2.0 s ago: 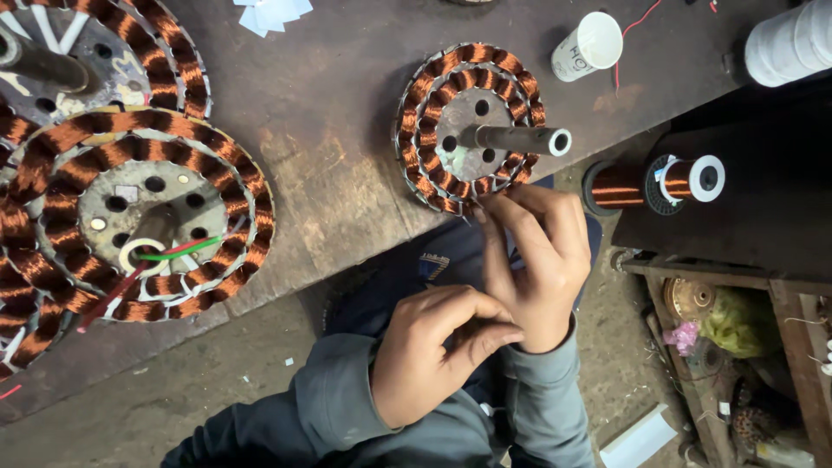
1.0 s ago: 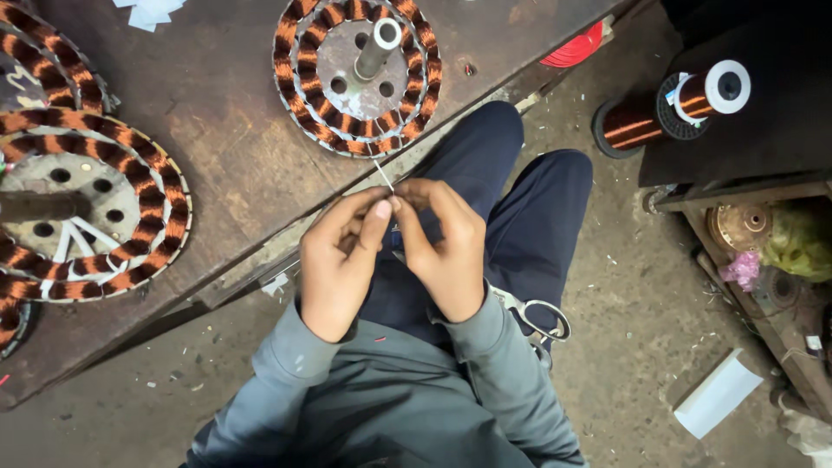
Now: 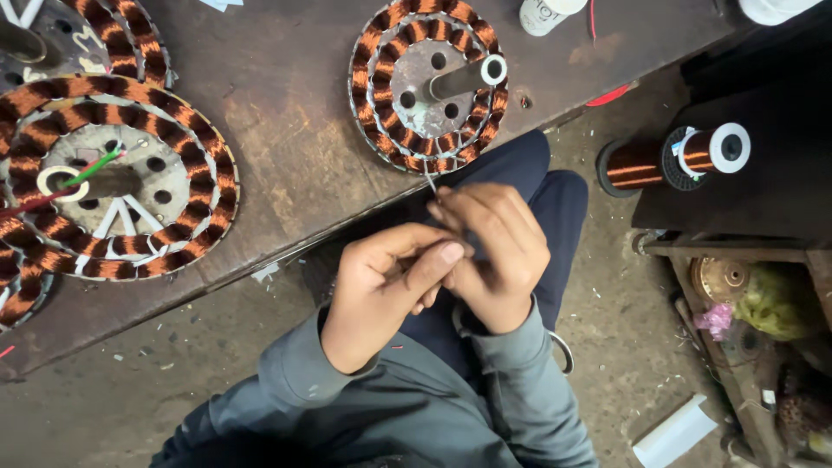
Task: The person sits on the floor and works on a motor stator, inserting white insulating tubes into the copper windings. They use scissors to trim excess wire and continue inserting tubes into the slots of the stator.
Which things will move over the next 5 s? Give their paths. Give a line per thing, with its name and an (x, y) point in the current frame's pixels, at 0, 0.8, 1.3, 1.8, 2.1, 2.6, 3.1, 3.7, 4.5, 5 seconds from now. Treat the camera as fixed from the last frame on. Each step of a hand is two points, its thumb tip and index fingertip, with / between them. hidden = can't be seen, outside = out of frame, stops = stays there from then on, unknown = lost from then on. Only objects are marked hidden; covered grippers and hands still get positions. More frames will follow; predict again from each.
copper-wound stator with steel shaft: (428, 86) (428, 86) (428, 86) (428, 86) (428, 86) (429, 83) (438, 98) (460, 85) stops
left hand: (449, 256)/(462, 256) (463, 265)/(467, 256) (459, 266)/(459, 257) (433, 241)/(431, 229) (413, 185)/(420, 156) (426, 167)/(421, 155) (431, 184)/(434, 171) (431, 173)/(437, 160) (446, 164)/(460, 149) (476, 154)/(487, 140)
right hand: (429, 240)/(450, 197) (441, 183)/(445, 166) (438, 174)/(449, 163) (433, 191)/(443, 178) (433, 188)/(439, 176) (446, 200)/(454, 196) (450, 211)/(454, 203) (458, 215)/(460, 207) (462, 201)/(465, 195) (451, 200)/(454, 196)

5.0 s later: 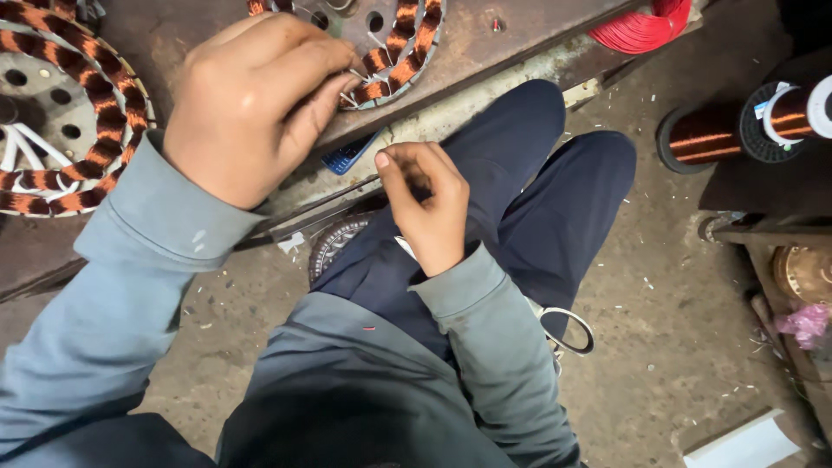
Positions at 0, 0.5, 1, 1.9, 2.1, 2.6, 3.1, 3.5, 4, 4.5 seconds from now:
left hand: (337, 83)/(339, 65) (331, 93)/(332, 76) (305, 183)/(300, 171) (358, 144)/(367, 119) (365, 143)/(382, 132) (383, 149)/(404, 138) (343, 149)/(339, 129) (308, 114)/(301, 93) (343, 133)/(344, 122) (364, 150)/(359, 124)
right hand: (382, 159)/(387, 156) (379, 163)/(385, 162) (401, 131)/(414, 64) (387, 158)/(388, 149) (389, 161)/(391, 156) (419, 187)/(427, 182) (361, 109)/(349, 87) (382, 93)/(391, 88) (378, 160)/(375, 158) (392, 115)/(385, 129)

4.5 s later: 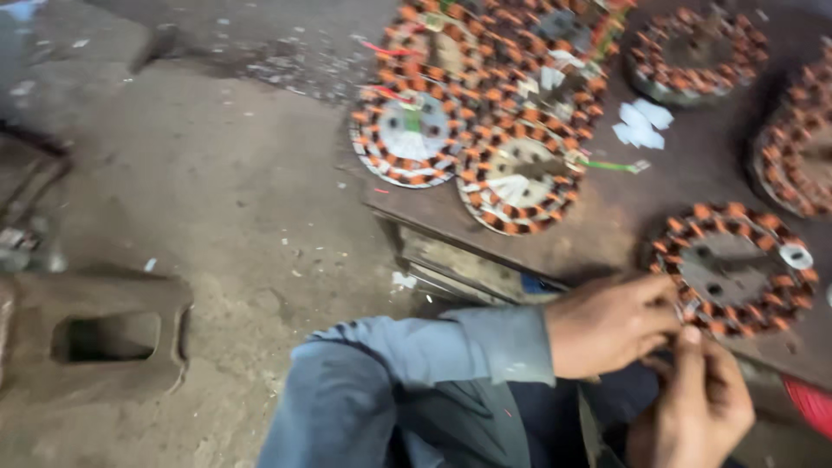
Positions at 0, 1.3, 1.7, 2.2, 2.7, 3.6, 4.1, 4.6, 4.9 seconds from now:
left hand: (662, 344)/(678, 329) (657, 343)/(663, 344) (638, 366)/(645, 340) (628, 377)/(648, 361) (649, 363)/(658, 341) (714, 335)/(749, 305) (735, 315)/(744, 301) (756, 321)/(771, 310) (750, 325)/(759, 312)
right hand: (690, 336)/(672, 337) (633, 337)/(617, 335) (666, 371)/(651, 369) (651, 370)/(641, 359) (693, 366)/(667, 352) outside (800, 324)/(816, 326) outside outside

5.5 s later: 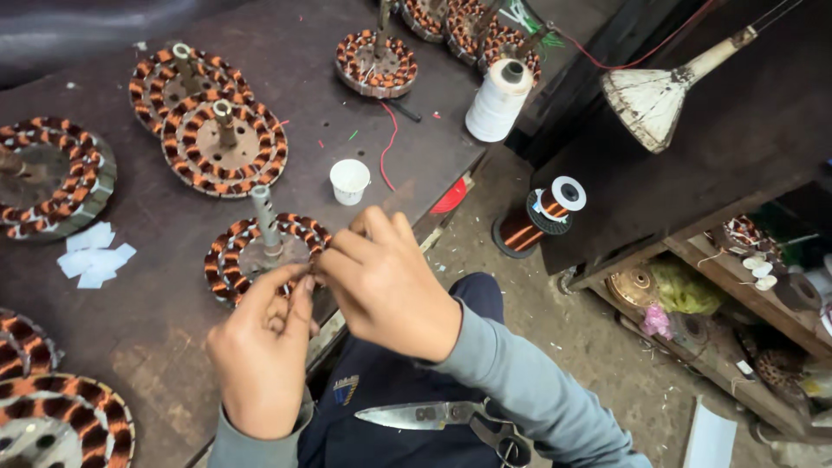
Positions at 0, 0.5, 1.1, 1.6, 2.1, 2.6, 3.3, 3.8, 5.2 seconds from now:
left hand: (308, 285)/(300, 270) (319, 291)/(310, 275) (322, 292)/(315, 276) (331, 294)/(324, 278) (344, 296)/(342, 280) (342, 300)/(312, 250) (337, 301)/(298, 260) (337, 308)/(330, 295) (340, 312)/(332, 297)
right hand: (334, 285)/(329, 273) (334, 275)/(340, 264) (353, 282)/(351, 270) (379, 275)/(387, 265) (366, 297)/(365, 280) (391, 298)/(381, 258) (383, 304)/(385, 291) (368, 306)/(367, 295) (393, 338)/(397, 324)

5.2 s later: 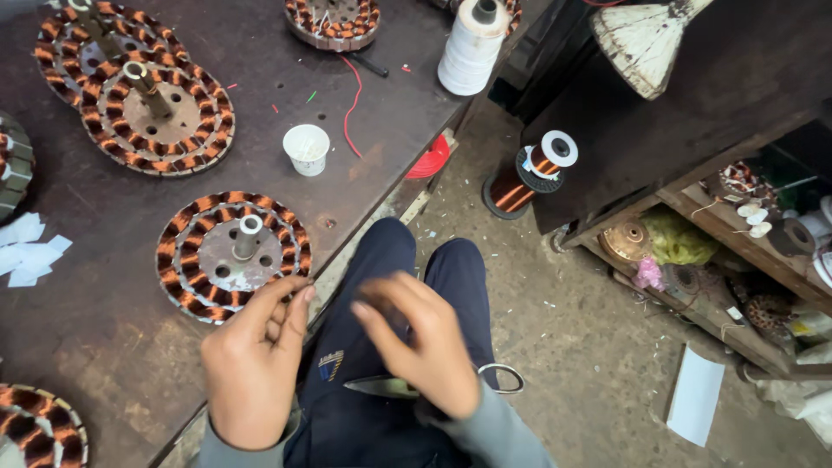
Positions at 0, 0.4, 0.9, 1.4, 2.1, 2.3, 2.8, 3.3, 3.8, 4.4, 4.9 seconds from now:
large metal scissors: (406, 389) (439, 382) (459, 384) (506, 393) (419, 353) (419, 352) (443, 366) (426, 418) (402, 437) outside outside
left hand: (307, 295)/(297, 280) (303, 292)/(297, 278) (306, 294)/(302, 283) (308, 291)/(300, 279) (303, 291)/(297, 275) (303, 290)/(295, 275) (299, 289)/(291, 273) (273, 304)/(250, 297) (271, 326)/(258, 305) (286, 357)/(284, 339) (272, 365)/(280, 343)
right hand: (366, 317)/(369, 302) (498, 435)/(467, 387) (512, 431)/(493, 385) (500, 454)/(500, 424) (415, 414)/(454, 391) (415, 411)/(455, 391) (450, 420)/(483, 398) (487, 465)/(469, 424) (291, 405)/(232, 386) (303, 327)/(312, 329) (304, 348)/(307, 346)

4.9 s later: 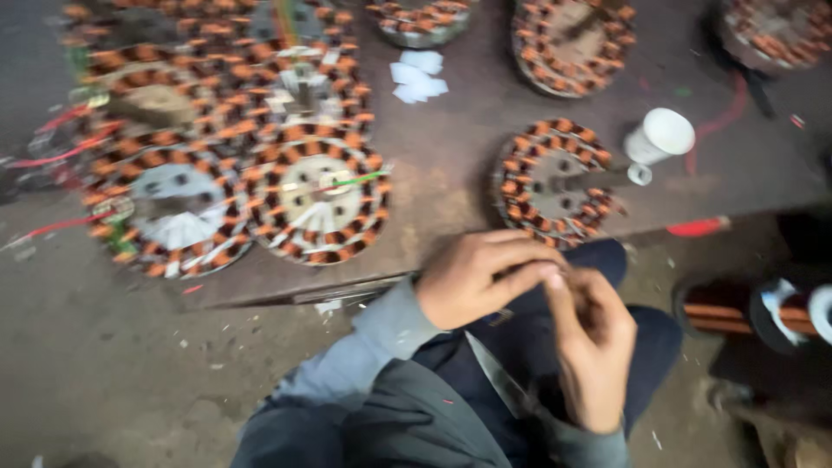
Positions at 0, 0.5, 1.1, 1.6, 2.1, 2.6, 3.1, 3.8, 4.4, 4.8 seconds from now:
left hand: (550, 271)/(560, 260) (543, 272)/(551, 252) (534, 263)/(540, 239) (548, 218)/(543, 206) (537, 224)/(532, 222) (538, 229)/(543, 226) (515, 225)/(534, 236) (494, 211)/(520, 224) (502, 215)/(537, 220) (519, 230)/(529, 237)
right hand: (550, 277)/(550, 277) (576, 243)/(585, 251) (576, 261)/(563, 255) (616, 255)/(621, 244) (572, 223)/(569, 202) (569, 217)/(572, 202) (542, 247)/(548, 230) (532, 225)/(540, 211) (556, 217)/(559, 203) (563, 226)/(563, 209)

